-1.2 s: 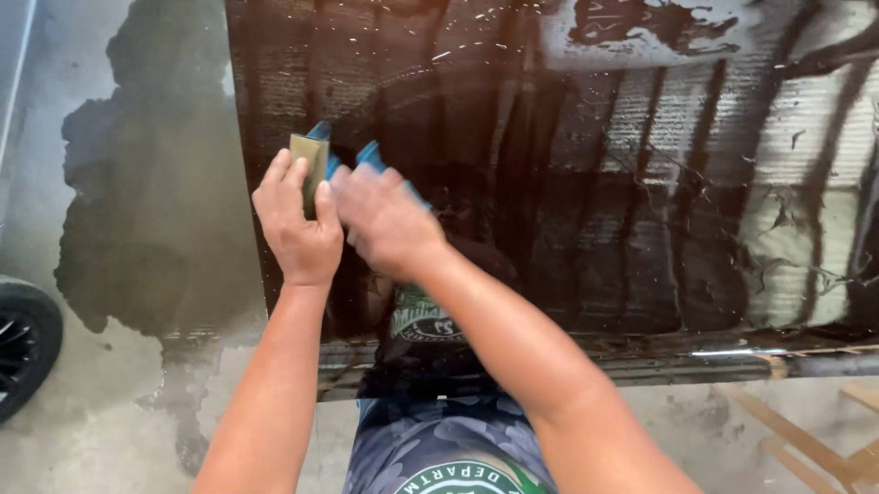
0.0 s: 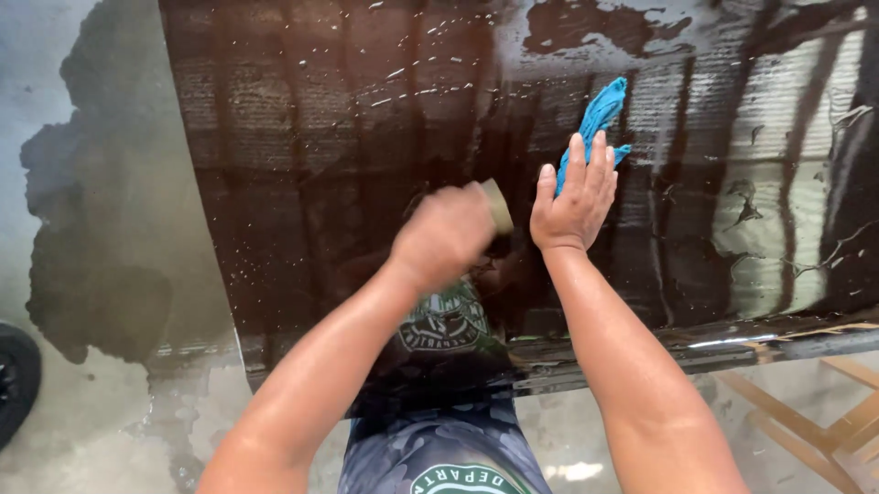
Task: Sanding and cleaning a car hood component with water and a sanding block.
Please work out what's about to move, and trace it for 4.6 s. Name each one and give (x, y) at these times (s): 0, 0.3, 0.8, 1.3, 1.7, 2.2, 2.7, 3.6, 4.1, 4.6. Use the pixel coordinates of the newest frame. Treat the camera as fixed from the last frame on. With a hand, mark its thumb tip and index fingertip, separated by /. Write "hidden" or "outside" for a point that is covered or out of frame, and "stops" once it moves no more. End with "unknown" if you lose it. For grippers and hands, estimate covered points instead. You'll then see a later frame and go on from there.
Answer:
tan sanding block: (492, 209) (437, 134) (463, 193) (412, 267) (365, 288) (462, 327) (413, 277) (433, 239) (444, 223) (440, 230)
blue cloth: (595, 130) (596, 130) (601, 126) (555, 108) (315, 212) (590, 226) (555, 217) (543, 220) (557, 249) (609, 239)
left hand: (476, 233)/(483, 223) (440, 166)/(439, 146) (452, 219)/(456, 207) (395, 280)/(398, 261) (348, 305)/(348, 285) (435, 327)/(436, 321) (411, 308)/(413, 292) (430, 265)/(432, 254) (448, 256)/(453, 241) (441, 257)/(443, 243)
right hand: (547, 166)/(580, 132) (547, 168)/(579, 135) (550, 163)/(583, 131) (512, 143)/(538, 106) (346, 252)/(323, 227) (559, 259)/(580, 234) (523, 258)/(538, 229) (512, 260)/(524, 232) (526, 295)/(536, 266) (581, 271)/(598, 244)

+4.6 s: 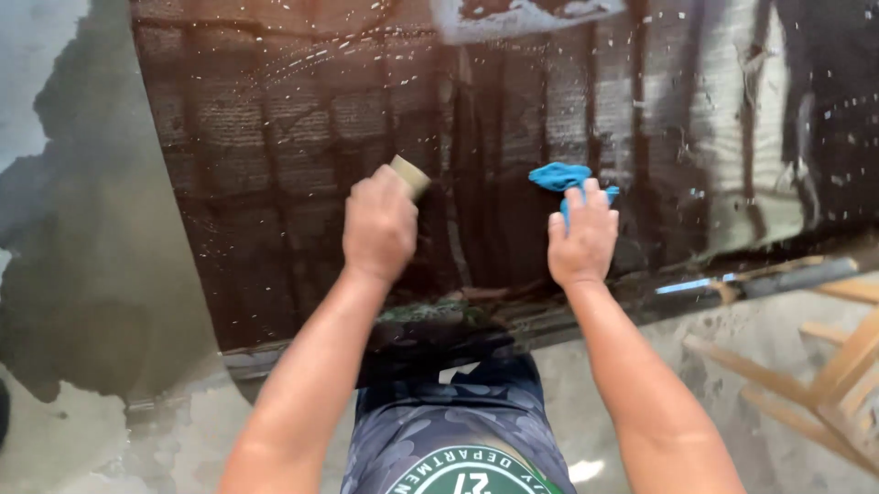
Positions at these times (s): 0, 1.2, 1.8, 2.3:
tan sanding block: (407, 177) (324, 142) (464, 195) (405, 134)
blue cloth: (573, 187) (511, 142) (516, 148) (521, 150)
left hand: (410, 205)/(410, 189) (339, 163)/(326, 144) (440, 204)/(443, 193) (405, 165)/(405, 158)
right hand: (549, 220)/(563, 193) (494, 196)/(500, 162) (499, 202)/(506, 168) (505, 204)/(511, 171)

